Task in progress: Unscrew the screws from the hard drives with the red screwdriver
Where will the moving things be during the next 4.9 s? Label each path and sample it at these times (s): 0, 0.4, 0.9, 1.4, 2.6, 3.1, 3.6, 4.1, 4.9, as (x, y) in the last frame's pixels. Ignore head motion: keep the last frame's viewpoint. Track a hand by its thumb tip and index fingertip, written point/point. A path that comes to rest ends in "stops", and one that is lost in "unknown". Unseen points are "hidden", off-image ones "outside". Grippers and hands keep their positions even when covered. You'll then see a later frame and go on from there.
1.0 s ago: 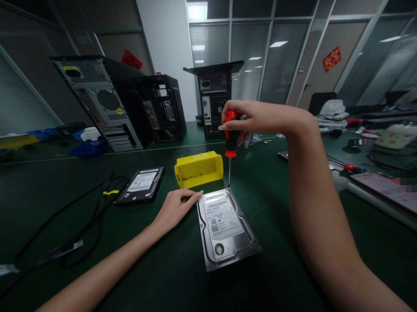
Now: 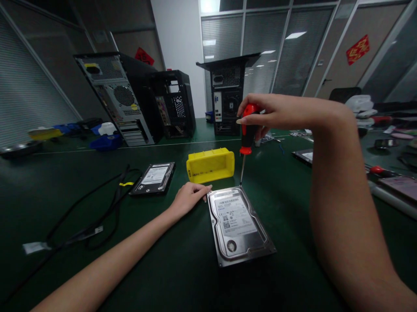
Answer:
red and black screwdriver: (246, 142) (247, 142) (247, 143) (247, 143) (242, 144) (245, 144) (257, 147) (257, 147) (261, 145)
left hand: (212, 186)/(206, 202) (211, 184)/(213, 195) (213, 187)/(214, 194) (210, 182)/(214, 190) (208, 192)/(211, 191) (209, 192)/(211, 193) (209, 192)/(211, 193) (210, 190)/(212, 191) (204, 182)/(210, 192)
right hand: (240, 124)/(239, 119) (241, 123)/(239, 117) (242, 123)/(241, 119) (242, 123)/(241, 121) (233, 118)/(236, 123) (238, 112)/(242, 124) (246, 113)/(272, 130) (243, 117)/(249, 127) (256, 111)/(265, 125)

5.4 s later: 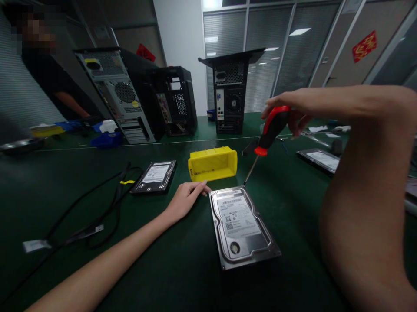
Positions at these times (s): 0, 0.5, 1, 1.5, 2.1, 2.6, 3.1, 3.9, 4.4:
red and black screwdriver: (263, 143) (259, 143) (254, 142) (252, 144) (250, 138) (256, 136) (257, 138) (253, 138) (254, 141)

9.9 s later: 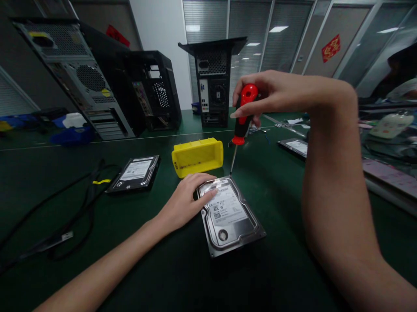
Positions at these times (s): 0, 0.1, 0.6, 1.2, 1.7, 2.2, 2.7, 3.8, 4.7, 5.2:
red and black screwdriver: (240, 131) (238, 130) (239, 128) (237, 128) (234, 126) (234, 127) (233, 125) (236, 125) (235, 122) (232, 124)
left hand: (216, 189)/(218, 180) (218, 191)/(216, 176) (217, 194)/(215, 179) (217, 196)/(215, 179) (215, 187)/(215, 175) (231, 176)/(232, 176) stops
right hand: (237, 118)/(235, 109) (229, 118)/(236, 112) (230, 92)/(225, 99) (227, 96)/(224, 99) (227, 95)/(220, 96) (215, 104)/(233, 101) (220, 85)/(218, 100) (232, 87)/(224, 97) (220, 96)/(226, 104) (221, 88)/(226, 105)

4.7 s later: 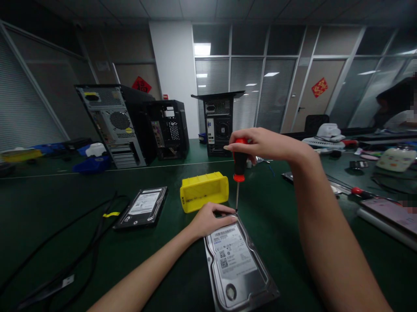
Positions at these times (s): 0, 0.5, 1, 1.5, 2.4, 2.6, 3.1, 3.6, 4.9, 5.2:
right hand: (227, 152)/(232, 154) (228, 147)/(232, 154) (232, 139)/(227, 145) (231, 146)/(243, 155) (228, 141)/(241, 153) (241, 138)/(241, 152) (232, 141)/(236, 152) (228, 154)/(238, 156) (225, 152)/(231, 156) (233, 149)/(233, 150)

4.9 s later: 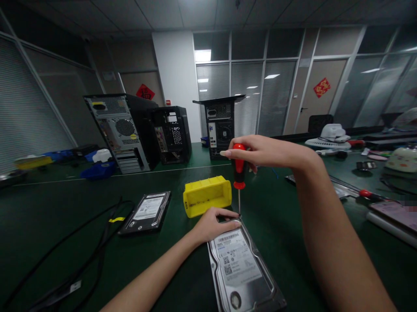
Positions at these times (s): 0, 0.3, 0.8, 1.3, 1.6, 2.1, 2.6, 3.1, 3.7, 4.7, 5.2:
red and black screwdriver: (239, 178) (244, 177) (245, 175) (247, 177) (245, 176) (244, 174) (231, 177) (220, 181) (214, 183) (196, 189) (203, 188)
left hand: (241, 225)/(240, 216) (241, 224)/(240, 217) (242, 224)/(241, 217) (242, 225)/(240, 217) (242, 224)/(241, 217) (241, 224)/(240, 218) (239, 223)/(240, 219) (195, 213)/(198, 212) (193, 225)/(196, 207) (193, 225)/(197, 214) (192, 225)/(196, 214)
right hand: (226, 158)/(232, 161) (234, 155)/(234, 155) (237, 141)/(237, 154) (234, 155)/(240, 160) (233, 157)/(243, 159) (239, 162)/(243, 155) (234, 172)/(228, 164) (225, 178)/(217, 173) (219, 182)/(210, 180) (203, 188)/(193, 184) (210, 188)/(200, 185)

